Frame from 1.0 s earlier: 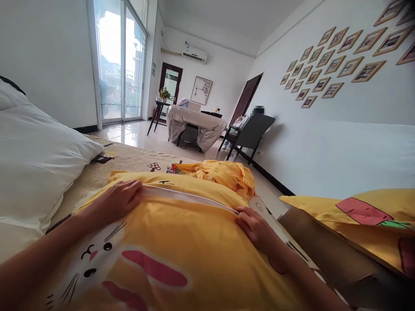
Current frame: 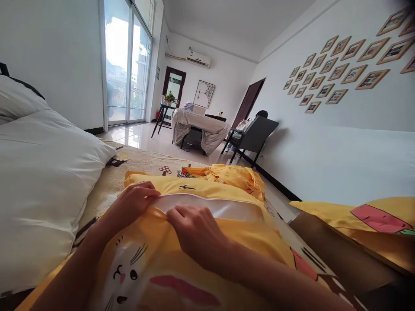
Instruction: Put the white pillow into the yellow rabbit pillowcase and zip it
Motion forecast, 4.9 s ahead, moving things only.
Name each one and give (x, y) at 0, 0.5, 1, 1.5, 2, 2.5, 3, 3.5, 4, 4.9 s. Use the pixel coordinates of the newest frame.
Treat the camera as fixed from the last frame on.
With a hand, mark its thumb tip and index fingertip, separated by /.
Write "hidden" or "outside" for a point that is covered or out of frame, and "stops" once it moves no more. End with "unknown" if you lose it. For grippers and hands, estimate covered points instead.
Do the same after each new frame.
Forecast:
yellow rabbit pillowcase: (191, 255) (183, 244) (191, 239) (194, 239) (200, 243) (197, 238) (202, 188) (192, 199) (192, 199) (206, 188)
white pillow: (217, 208) (223, 206) (203, 200) (222, 207) (217, 209) (206, 214) (211, 196) (212, 209) (233, 215) (211, 209)
left hand: (159, 195)/(162, 200) (158, 200)/(154, 211) (161, 193)/(153, 203) (160, 191)/(158, 196) (161, 199)/(148, 210) (147, 212)/(141, 219) (150, 194)/(155, 197) (169, 214)/(168, 221) (162, 241)/(174, 251) (166, 229)/(167, 235)
right hand: (176, 219)/(171, 223) (184, 207)/(180, 210) (209, 222)/(216, 221) (240, 220)/(247, 231) (251, 218)/(252, 211) (259, 226)/(276, 232) (268, 192)/(271, 195) (245, 212)/(246, 206) (193, 253)/(187, 216) (187, 247)/(181, 246)

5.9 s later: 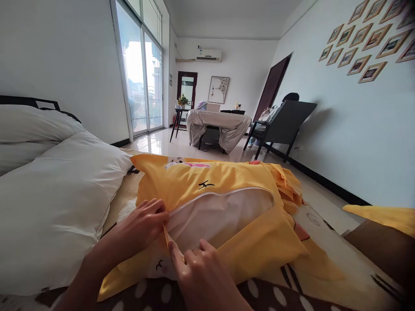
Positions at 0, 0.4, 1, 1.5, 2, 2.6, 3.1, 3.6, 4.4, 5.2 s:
yellow rabbit pillowcase: (211, 188) (208, 190) (214, 218) (213, 198) (212, 198) (208, 190) (201, 203) (215, 219) (218, 220) (216, 211)
white pillow: (214, 217) (210, 211) (223, 198) (224, 230) (221, 225) (222, 226) (221, 255) (226, 257) (185, 234) (183, 223)
left hand: (160, 222)/(163, 231) (148, 216)/(151, 216) (194, 227)/(201, 210) (193, 233)/(187, 229) (196, 252)/(183, 248) (209, 274)/(209, 288) unknown
right hand: (177, 267)/(171, 241) (226, 240)/(227, 251) (277, 227)/(280, 235) (286, 282)/(293, 307) (297, 257)/(307, 267) (295, 220)/(287, 204) (271, 231)/(256, 217) (261, 269)/(244, 257) (241, 260)/(231, 254) (267, 245)/(253, 238)

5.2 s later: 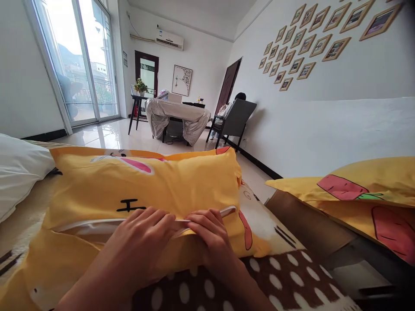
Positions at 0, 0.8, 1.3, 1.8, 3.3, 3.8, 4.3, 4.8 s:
yellow rabbit pillowcase: (149, 207) (137, 209) (137, 207) (118, 189) (112, 205) (123, 199) stops
white pillow: (97, 232) (106, 261) (102, 247) hidden hidden (174, 228) (146, 239) (143, 240)
left hand: (167, 235)/(175, 233) (175, 226)/(181, 226) (173, 222)/(180, 229) (177, 242)/(166, 257) (139, 234)/(143, 237) (155, 244)/(155, 246) (201, 235)/(207, 231) (208, 227)/(205, 233)
right hand: (196, 230)/(183, 227) (201, 216)/(195, 220) (196, 220)/(196, 223) (184, 214)/(182, 235) (218, 206)/(221, 210) (209, 221)/(211, 223) (204, 227)/(204, 229) (203, 224)/(206, 229)

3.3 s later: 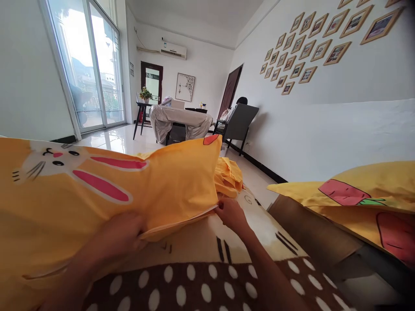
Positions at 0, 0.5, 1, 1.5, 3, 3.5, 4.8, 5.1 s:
yellow rabbit pillowcase: (113, 207) (124, 202) (123, 202) (122, 201) (118, 205) stops
white pillow: hidden (171, 231) (144, 241) (141, 242) (138, 244) (138, 244) (138, 245) (135, 250)
left hand: (137, 236)/(141, 238) (152, 245)/(152, 248) (197, 238)/(204, 235) (204, 231)/(202, 237) (198, 230)/(202, 224) (198, 229)/(202, 224) (196, 228)/(197, 233) (191, 232)/(190, 238)
right hand: (216, 210)/(218, 215) (207, 225)/(208, 228) (201, 231)/(201, 233) (200, 228)/(203, 233) (202, 228)/(204, 235) (203, 228)/(208, 235) (206, 218)/(211, 226) (211, 216)/(218, 224)

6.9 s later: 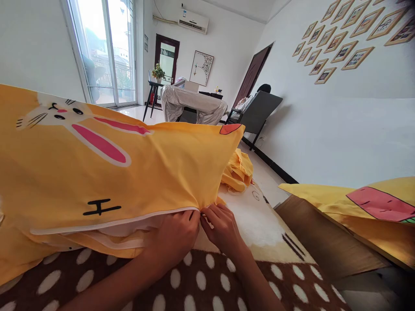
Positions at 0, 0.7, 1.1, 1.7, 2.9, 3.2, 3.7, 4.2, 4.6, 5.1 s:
yellow rabbit pillowcase: (121, 181) (122, 182) (124, 182) (126, 181) (118, 178) (123, 176) (126, 171) stops
white pillow: (130, 228) (130, 227) (120, 227) (87, 221) hidden hidden hidden hidden hidden hidden
left hand: (190, 222)/(193, 225) (183, 226)/(185, 233) (170, 223)/(174, 231) (146, 215)/(146, 226) (123, 209)/(124, 222) (112, 210)/(116, 218) (83, 197)/(84, 211) (80, 196)/(79, 212) (51, 194)/(49, 210) (52, 197)/(58, 211)
right hand: (204, 212)/(201, 219) (205, 210)/(205, 219) (210, 207)/(210, 212) (213, 204)/(213, 207) (140, 202)/(141, 211) (149, 194)/(150, 204) (155, 191)/(155, 197) stops

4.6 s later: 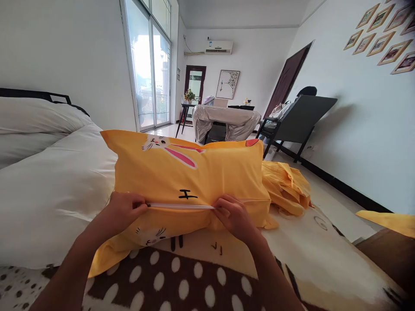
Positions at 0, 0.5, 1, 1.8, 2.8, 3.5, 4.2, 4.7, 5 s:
left hand: (144, 202)/(142, 215) (145, 205)/(146, 217) (137, 199)/(134, 208) (140, 200)/(132, 212) (159, 218)/(174, 211) (169, 209)/(176, 210) (174, 212)/(174, 217) (183, 214)/(181, 214) (179, 214)/(184, 212)
right hand: (214, 207)/(214, 212) (214, 206)/(216, 213) (212, 208)/(214, 215) (211, 209)/(214, 216) (209, 209)/(209, 214) (206, 210)/(207, 216) (207, 207)/(209, 217) (205, 210)/(208, 220) (203, 208)/(204, 218)

